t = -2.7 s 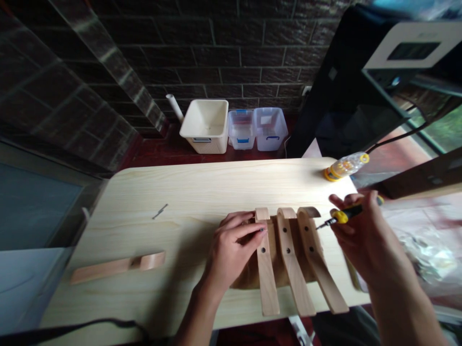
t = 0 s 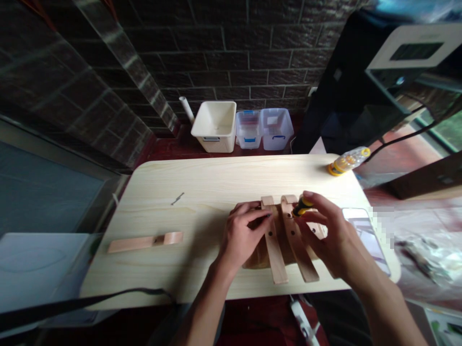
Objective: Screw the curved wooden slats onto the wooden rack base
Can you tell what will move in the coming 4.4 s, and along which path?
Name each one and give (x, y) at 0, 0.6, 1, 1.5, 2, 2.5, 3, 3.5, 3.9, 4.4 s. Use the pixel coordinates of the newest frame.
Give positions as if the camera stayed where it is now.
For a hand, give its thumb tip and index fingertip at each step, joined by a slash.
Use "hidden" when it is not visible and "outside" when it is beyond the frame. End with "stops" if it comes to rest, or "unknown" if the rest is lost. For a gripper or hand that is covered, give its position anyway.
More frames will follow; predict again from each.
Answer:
yellow and black screwdriver: (303, 206) (297, 205) (285, 205) (282, 208) stops
right hand: (301, 223)/(301, 196) (291, 228)/(306, 195) (284, 224)/(290, 196) (284, 225)/(282, 199) (286, 217)/(277, 198) (288, 223)/(277, 200) (289, 223)/(278, 200) (287, 223)/(277, 198) (289, 224)/(276, 203) (288, 225)/(278, 206)

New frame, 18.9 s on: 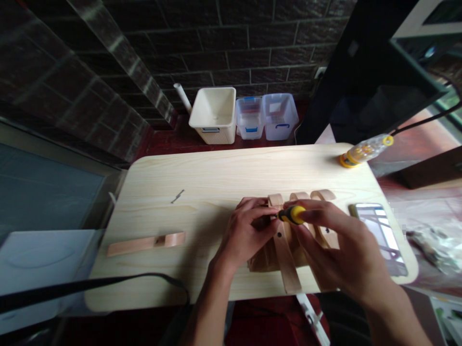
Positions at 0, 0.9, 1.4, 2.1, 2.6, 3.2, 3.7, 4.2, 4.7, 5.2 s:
right hand: (297, 232)/(293, 220) (297, 232)/(292, 220) (300, 230)/(292, 218) (298, 233)/(292, 221) (297, 234)/(292, 222) (299, 233)/(291, 217) (303, 237)/(295, 226) (302, 236)/(296, 226) (303, 237)/(297, 227) (306, 234)/(298, 228)

